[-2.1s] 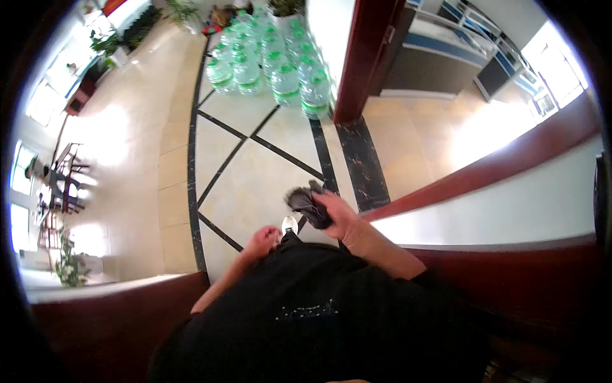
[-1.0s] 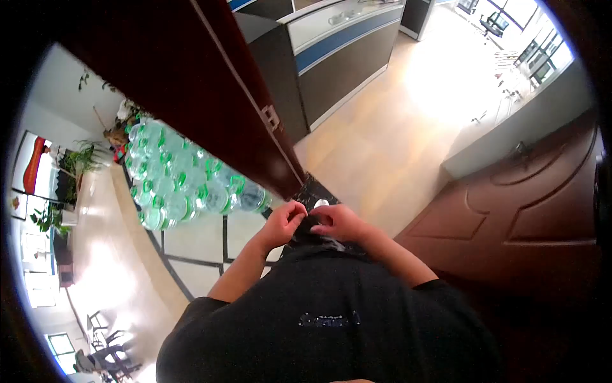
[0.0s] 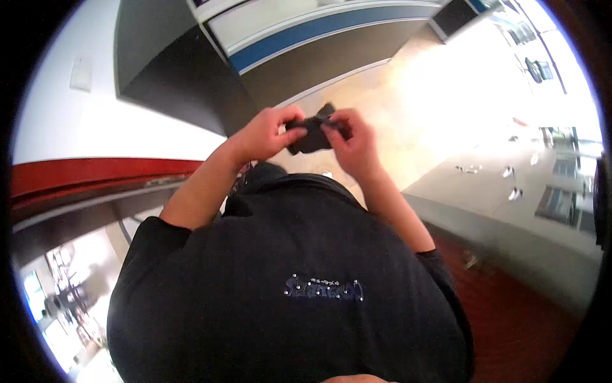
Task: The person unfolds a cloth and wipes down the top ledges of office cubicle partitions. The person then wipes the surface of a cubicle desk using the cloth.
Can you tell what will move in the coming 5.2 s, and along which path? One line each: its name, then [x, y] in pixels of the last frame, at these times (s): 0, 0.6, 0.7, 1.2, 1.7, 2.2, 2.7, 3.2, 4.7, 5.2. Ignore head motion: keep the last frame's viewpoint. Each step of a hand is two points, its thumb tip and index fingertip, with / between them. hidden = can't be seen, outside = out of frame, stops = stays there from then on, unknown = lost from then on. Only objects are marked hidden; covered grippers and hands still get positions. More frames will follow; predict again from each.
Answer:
dark gray cloth: [313, 133] [261, 72] [262, 60] [226, 11] [237, 2] outside outside outside [156, 46] [150, 29]
left hand: [306, 136]/[303, 131] [241, 60]/[243, 57] [241, 59]/[240, 58] [199, 2]/[206, 1] outside outside/[151, 4] [126, 1]/[122, 10] [103, 8]/[103, 15] [146, 50]/[130, 54] [139, 28]/[130, 27]
right hand: [326, 129]/[333, 122] [273, 58]/[279, 50] [273, 47]/[278, 40] [260, 0]/outside outside outside outside outside [154, 44]/[142, 39] [146, 24]/[138, 20]

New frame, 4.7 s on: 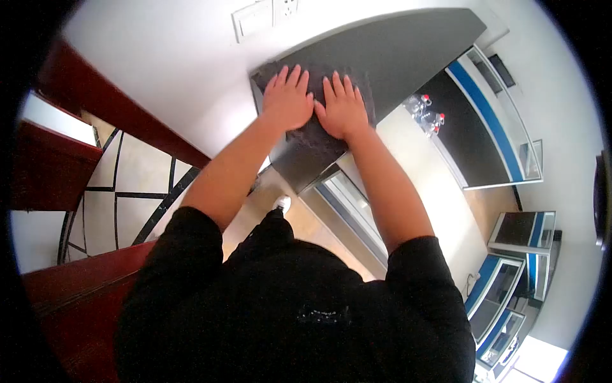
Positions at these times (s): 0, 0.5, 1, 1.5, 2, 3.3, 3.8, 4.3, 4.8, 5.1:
dark gray cloth: [316, 105] [352, 76] [359, 67] [320, 99] [335, 94] [409, 50] [386, 68] [349, 98] [375, 67] [392, 48]
left hand: [309, 94]/[305, 71] [353, 60]/[357, 45] [358, 52]/[363, 43] [314, 89]/[309, 65] [335, 87]/[322, 63] [412, 42]/[408, 28] [383, 65]/[378, 46] [345, 93]/[334, 69] [372, 60]/[356, 40] [388, 39]/[372, 23]
right hand: [317, 102]/[328, 78] [357, 69]/[366, 54] [363, 67]/[384, 59] [319, 106]/[339, 87] unknown

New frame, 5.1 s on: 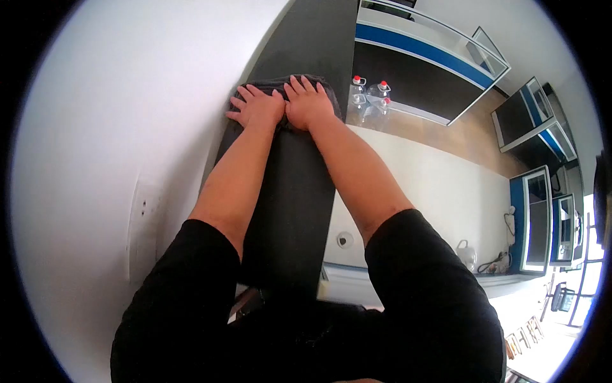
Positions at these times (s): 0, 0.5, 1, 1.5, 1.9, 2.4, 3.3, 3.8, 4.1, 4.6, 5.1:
dark gray cloth: [285, 98] [312, 76] [286, 121] [241, 238] [278, 250] [323, 297] [503, 300] [510, 294] [537, 300] [546, 289] [551, 250]
left hand: [273, 92]/[246, 86] [312, 67]/[314, 54] [279, 119]/[275, 102] [225, 242]/[204, 229] [279, 267]/[252, 253] [322, 300]/[312, 281] [491, 308]/[509, 294] [512, 283]/[513, 278] [545, 297]/[545, 291] [548, 279]/[549, 277] [553, 249]/[551, 243]
right hand: [287, 100]/[288, 83] [310, 76]/[326, 62] [287, 129]/[299, 108] [245, 250]/[236, 215] [295, 256]/[288, 226] [334, 313]/[346, 297] [500, 306]/[516, 293] [517, 297]/[521, 293] [535, 301]/[536, 301] [543, 296]/[545, 293] [549, 253]/[548, 251]

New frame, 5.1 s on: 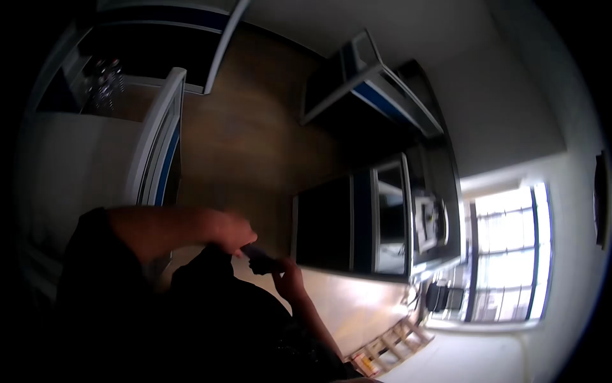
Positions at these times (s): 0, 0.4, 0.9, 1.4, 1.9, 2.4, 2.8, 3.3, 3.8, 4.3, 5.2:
dark gray cloth: [262, 260] [260, 163] [269, 69] [221, 29] [156, 25] [101, 23] hidden hidden hidden hidden hidden
left hand: [241, 259]/[241, 244] [233, 169]/[228, 166] [253, 66]/[243, 68] [209, 27]/[201, 31] [131, 32]/[127, 38] [106, 24]/[97, 26] unknown
right hand: [272, 267]/[274, 263] [281, 165]/[286, 158] [286, 66]/[295, 67] [237, 29]/[236, 26] [162, 11]/[161, 11] [105, 14]/[103, 14] unknown

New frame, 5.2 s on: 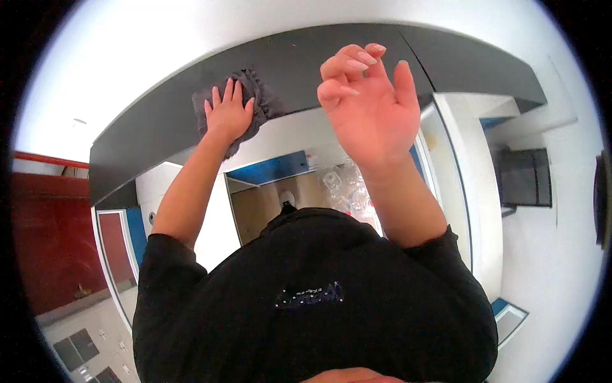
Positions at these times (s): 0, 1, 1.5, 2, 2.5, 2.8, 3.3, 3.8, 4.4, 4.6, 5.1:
dark gray cloth: [239, 107] [271, 106] [262, 106] [227, 106] [224, 112] [222, 115] [218, 121] [208, 118] [249, 76] [281, 63] [255, 90]
left hand: [250, 100]/[237, 83] [278, 98]/[265, 78] [251, 104]/[236, 86] [213, 97]/[201, 82] unknown
right hand: [407, 63]/[389, 52] [500, 243]/[522, 231] [496, 229]/[513, 212] [449, 167]/[478, 145] [412, 119]/[446, 100] [421, 142]/[460, 124] [387, 147]/[375, 153] [203, 105]/[203, 93] [251, 73]/[259, 49] [289, 59]/[301, 38] [252, 99]/[262, 70]

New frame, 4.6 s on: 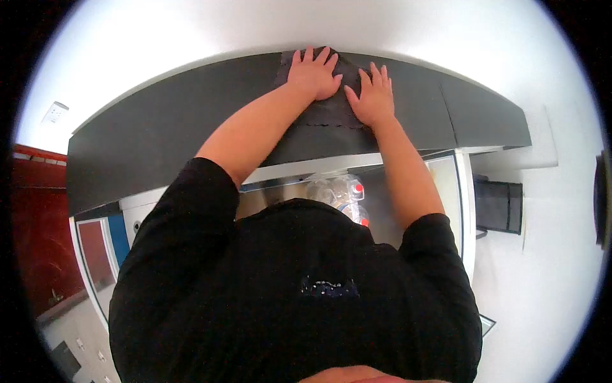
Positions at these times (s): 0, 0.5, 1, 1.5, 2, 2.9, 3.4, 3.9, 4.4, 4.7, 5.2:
dark gray cloth: [333, 89] [308, 117] [361, 137] [364, 113] [368, 85] [389, 127] [421, 129] [431, 103] [440, 97] [440, 94] [431, 97]
left hand: [338, 76]/[334, 54] [300, 116]/[297, 89] [361, 142]/[353, 116] [370, 98]/[356, 74] [373, 71]/[359, 50] [394, 127]/[383, 101] [427, 125]/[421, 101] [438, 94]/[436, 76] [451, 89]/[446, 70] [449, 86]/[449, 69] [437, 88]/[435, 70]
right hand: [345, 89]/[360, 69] [307, 130]/[322, 97] [370, 153]/[384, 127] [377, 107]/[387, 91] [378, 72]/[386, 59] [400, 128]/[409, 111] [430, 130]/[443, 120] [441, 100]/[453, 97] [446, 91]/[456, 87] unknown

